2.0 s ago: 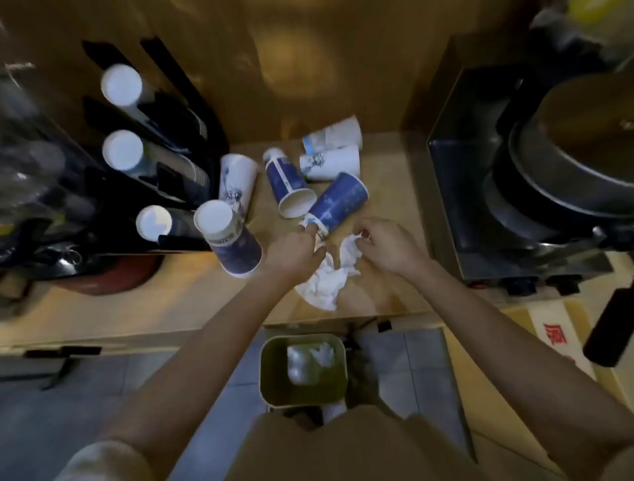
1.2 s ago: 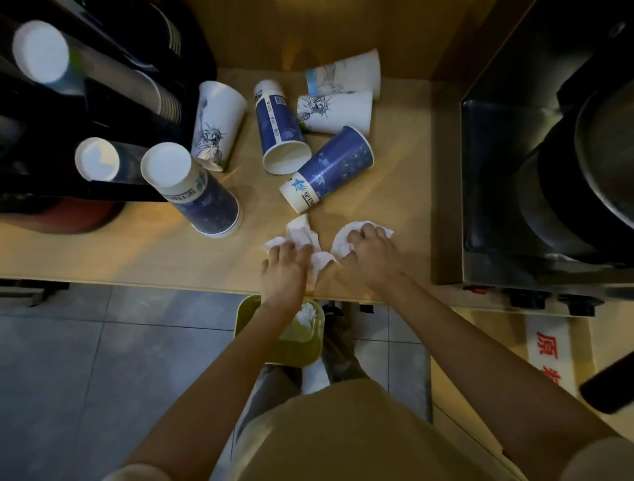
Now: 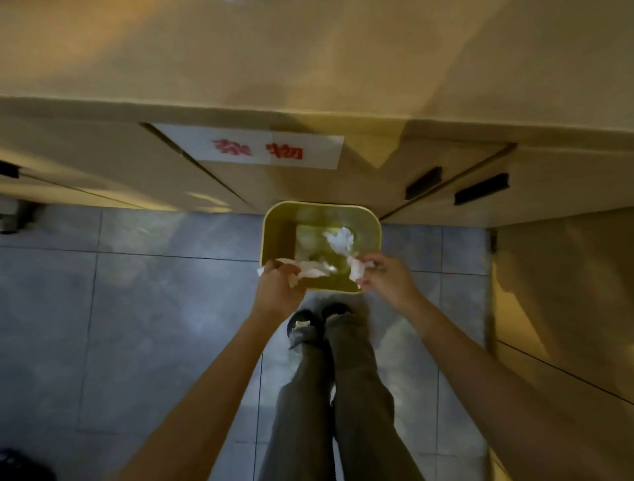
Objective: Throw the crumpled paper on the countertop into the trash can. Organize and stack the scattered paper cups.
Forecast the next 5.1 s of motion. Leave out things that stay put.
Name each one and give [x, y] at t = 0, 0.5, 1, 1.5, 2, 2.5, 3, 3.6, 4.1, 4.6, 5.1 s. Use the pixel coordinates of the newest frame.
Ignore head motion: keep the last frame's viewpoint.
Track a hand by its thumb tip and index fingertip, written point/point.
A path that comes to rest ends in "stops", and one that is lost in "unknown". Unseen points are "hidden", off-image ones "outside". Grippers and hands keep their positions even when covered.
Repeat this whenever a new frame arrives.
large crumpled white paper: [300, 269] [301, 254] [313, 243] stops
small crumpled white paper: [358, 268] [330, 261] [335, 256] stops
left hand: [298, 284]/[299, 271] [311, 270]/[305, 255] [315, 249]/[308, 252] outside outside outside outside outside unknown
right hand: [364, 272]/[353, 263] [337, 270]/[334, 250] [361, 245]/[359, 244] outside outside outside outside outside outside outside outside

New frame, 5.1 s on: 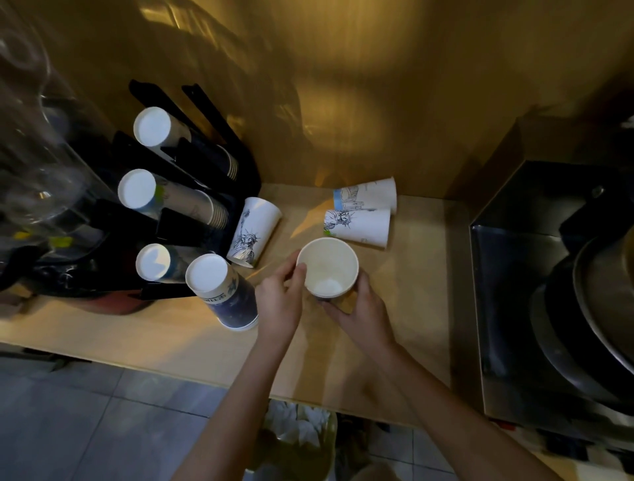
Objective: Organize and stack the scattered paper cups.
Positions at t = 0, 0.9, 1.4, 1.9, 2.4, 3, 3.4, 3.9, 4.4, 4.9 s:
blue paper cup: [330, 288] [308, 280] stops
blue paper cup: [328, 268] [307, 259] stops
white printed paper cup with blue band: [366, 196] [366, 196] [381, 193] [388, 193] [399, 237] [375, 287] [365, 303] [373, 302] [368, 298] [368, 298]
white printed paper cup: [358, 226] [358, 226] [358, 222] [401, 232] [463, 204] [423, 233] [379, 274] [379, 281] [373, 275] [373, 275]
left hand: [302, 262]/[298, 248] [350, 185]/[348, 186] [369, 202]/[371, 176] [395, 209]/[376, 191] [417, 265]/[377, 232] [391, 306]/[359, 273] [391, 304]/[354, 282] [378, 323]/[352, 280] [305, 264]/[311, 266] [261, 227]/[242, 209]
right hand: [319, 299]/[347, 266] [371, 235]/[369, 240] [369, 220]/[374, 227] [403, 234]/[423, 229] [437, 216]/[497, 199] [416, 255]/[460, 204] [369, 307]/[395, 252] [363, 313]/[398, 262] [354, 257]/[367, 227] [283, 275]/[310, 218]

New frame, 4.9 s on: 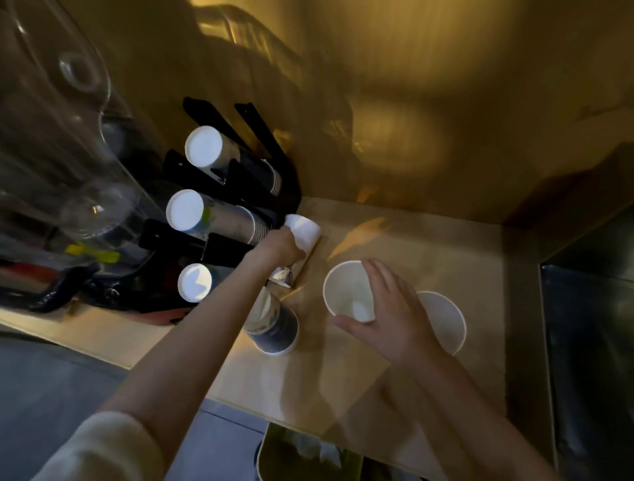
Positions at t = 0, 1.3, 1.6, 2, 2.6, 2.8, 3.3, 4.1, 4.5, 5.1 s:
white printed paper cup: [296, 248] [331, 184] [382, 253] [432, 294] [438, 323] [436, 322] [436, 324] [448, 326] stops
blue paper cup: [269, 322] [269, 322] [269, 322] [269, 322] [269, 322] [269, 322] [269, 322] [269, 322] [255, 322] [277, 341]
left hand: [304, 251]/[284, 229] [332, 222]/[303, 206] [383, 266]/[349, 264] [448, 336]/[420, 303] [455, 364]/[427, 301] [448, 359]/[422, 303] [451, 361]/[417, 306] [257, 361]/[240, 327] [256, 364]/[253, 324] [209, 355]/[201, 317]
right hand: [330, 314]/[361, 250] [336, 317]/[362, 259] [388, 291]/[432, 217] [426, 341]/[462, 280] [427, 363]/[461, 312] [425, 359]/[469, 301] [424, 362]/[461, 303] [222, 338]/[249, 266] [235, 327]/[254, 277] [314, 340]/[345, 306]

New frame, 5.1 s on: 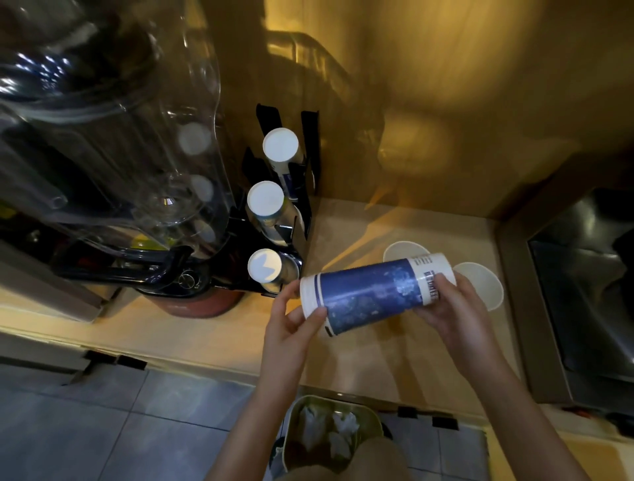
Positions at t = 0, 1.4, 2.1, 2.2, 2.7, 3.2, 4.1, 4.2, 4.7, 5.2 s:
blue paper cup: [381, 292] [473, 322] [495, 239] [475, 253] [448, 274] [520, 280] stops
blue paper cup: hidden [354, 318] [348, 280] [346, 282] [366, 286] [385, 297] [407, 303] [415, 304] [454, 287] [525, 192]
nested white printed cups with blue band: [309, 297] [315, 328] [344, 349] [343, 351] [352, 346] [348, 337] [365, 326] [375, 325] [398, 318] [354, 289]
left hand: [321, 310]/[308, 282] [319, 294]/[332, 301] [332, 323]/[326, 289] [332, 320]/[328, 295] [341, 318]/[343, 305] [361, 315]/[364, 305] [360, 306]/[373, 310] [371, 304]/[383, 311] [379, 296]/[389, 297] [316, 306]/[329, 300]
right hand: [433, 276]/[424, 264] [397, 346]/[395, 283] [437, 247]/[494, 204] [414, 263]/[463, 218] [402, 291]/[435, 238] [390, 314]/[362, 259] [415, 326]/[391, 274] [425, 327]/[399, 274] [455, 309]/[437, 266] [503, 232]/[545, 168]

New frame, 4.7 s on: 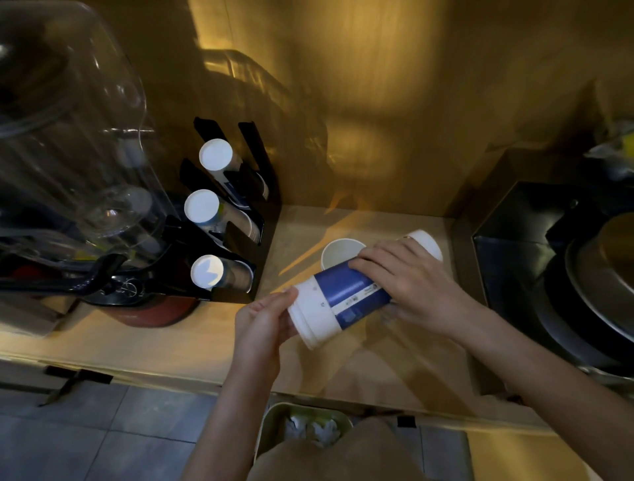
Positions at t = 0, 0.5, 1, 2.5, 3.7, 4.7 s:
white printed paper cup with blue band: [396, 302] [396, 302] hidden hidden [414, 307] hidden
blue paper cup: [371, 281] [420, 186] [350, 238] [341, 255] stops
nested white printed cups with blue band: [313, 312] [278, 287] [262, 290] [415, 293] [454, 240] [420, 283]
left hand: [297, 292]/[304, 292] [239, 305]/[251, 299] [229, 316]/[242, 315] [401, 281]/[371, 242] [487, 265]/[453, 195] [435, 310]/[413, 264]
right hand: [378, 303]/[354, 261] [407, 225]/[440, 164] [337, 267]/[362, 226] [443, 331]/[419, 288] [405, 291]/[424, 249] [407, 319]/[429, 271]

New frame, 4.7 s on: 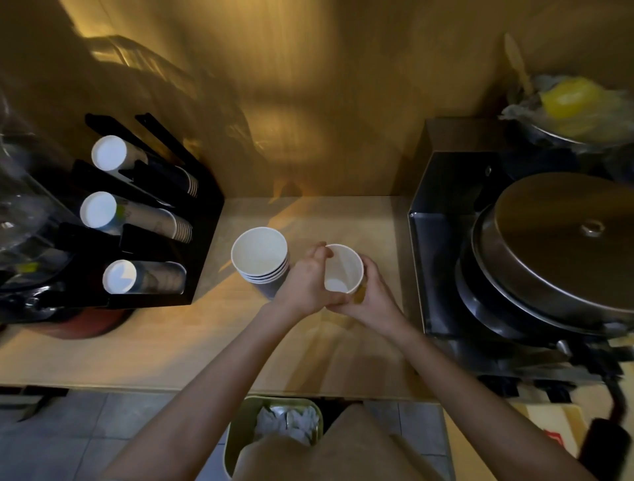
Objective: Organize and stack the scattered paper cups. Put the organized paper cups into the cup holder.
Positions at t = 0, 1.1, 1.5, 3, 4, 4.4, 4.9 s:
blue paper cup: [267, 284] [267, 284] [267, 284] [267, 284] [271, 284] [268, 276] [243, 188]
white printed paper cup with blue band: hidden [335, 207] [176, 191] [102, 283] [111, 275] stops
blue paper cup: [260, 252] [260, 252] [260, 252] [260, 252] [255, 251] [245, 245] [170, 194]
nested white printed cups with blue band: [340, 269] [299, 223] [132, 241] hidden hidden hidden hidden
left hand: [350, 296]/[331, 250] [323, 254]/[280, 196] [104, 233]/[93, 247] [92, 285]/[86, 256] [202, 258]/[193, 217] [268, 277]/[248, 221] [212, 229]/[163, 159]
right hand: [326, 307]/[354, 255] [330, 201]/[298, 217] [138, 215]/[194, 197] [88, 303]/[120, 258] [282, 289]/[252, 299] [283, 265]/[255, 273] [226, 186]/[210, 206]

